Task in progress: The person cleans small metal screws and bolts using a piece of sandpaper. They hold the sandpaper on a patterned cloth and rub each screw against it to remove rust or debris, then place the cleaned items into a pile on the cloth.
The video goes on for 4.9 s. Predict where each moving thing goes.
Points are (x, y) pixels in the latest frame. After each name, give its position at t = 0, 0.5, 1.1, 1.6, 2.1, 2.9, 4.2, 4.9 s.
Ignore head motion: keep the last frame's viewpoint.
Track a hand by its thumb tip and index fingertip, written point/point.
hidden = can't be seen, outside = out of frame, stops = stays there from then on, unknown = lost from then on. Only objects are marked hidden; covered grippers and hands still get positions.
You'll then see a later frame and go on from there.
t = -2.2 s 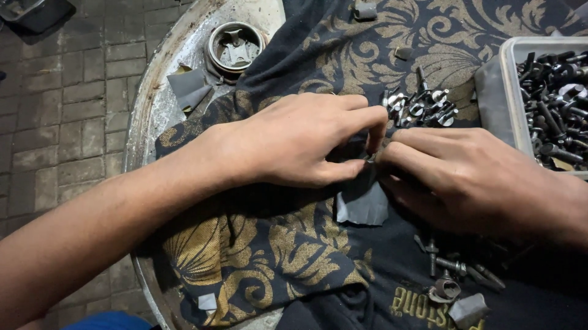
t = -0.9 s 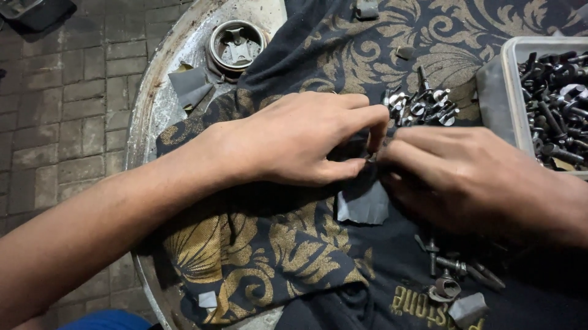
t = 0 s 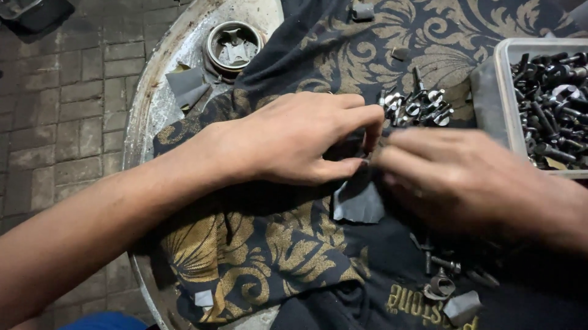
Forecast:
left hand: (360, 166)/(365, 140) (363, 169)/(367, 142) (348, 231)/(362, 154) (336, 226)/(358, 155) (349, 233)/(364, 159) (348, 205)/(363, 152) (348, 206)/(363, 157) (348, 205)/(362, 152)
right hand: (388, 178)/(392, 170) (389, 191)/(383, 179) (389, 186)/(391, 178) (397, 184)/(375, 165) (399, 187)/(394, 183) (402, 195)/(380, 177) (396, 203)/(386, 192) (408, 186)/(382, 161)

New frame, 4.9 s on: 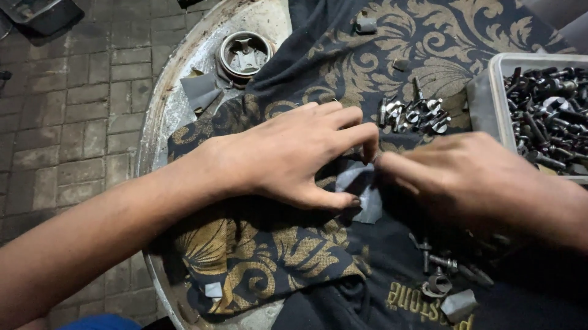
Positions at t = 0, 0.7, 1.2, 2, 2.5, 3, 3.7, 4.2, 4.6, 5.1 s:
right hand: (407, 188)/(383, 164) (394, 199)/(382, 185) (403, 186)/(384, 164) (409, 192)/(386, 174) (407, 197)/(383, 186) (402, 198)/(388, 189) (400, 188)/(390, 175) (406, 198)/(379, 182) (406, 185)/(379, 161) (405, 194)/(384, 178)

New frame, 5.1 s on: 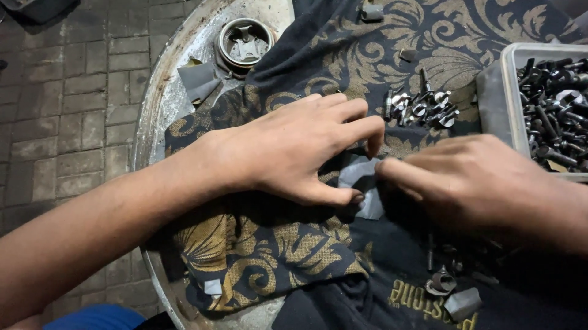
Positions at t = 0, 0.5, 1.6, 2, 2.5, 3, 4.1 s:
right hand: (410, 189)/(389, 173) (398, 196)/(389, 181) (402, 196)/(392, 181) (419, 191)/(394, 173) (404, 198)/(395, 186) (410, 197)/(390, 173) (403, 205)/(400, 196)

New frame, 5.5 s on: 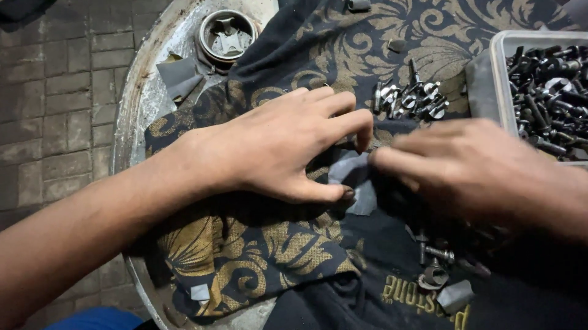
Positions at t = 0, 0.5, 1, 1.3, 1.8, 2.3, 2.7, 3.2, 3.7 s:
right hand: (410, 180)/(379, 157) (397, 185)/(374, 164) (397, 192)/(372, 174) (405, 173)/(381, 160) (393, 193)/(378, 181) (387, 205)/(377, 189) (402, 172)/(377, 146) (408, 169)/(370, 147) (397, 171)/(383, 159)

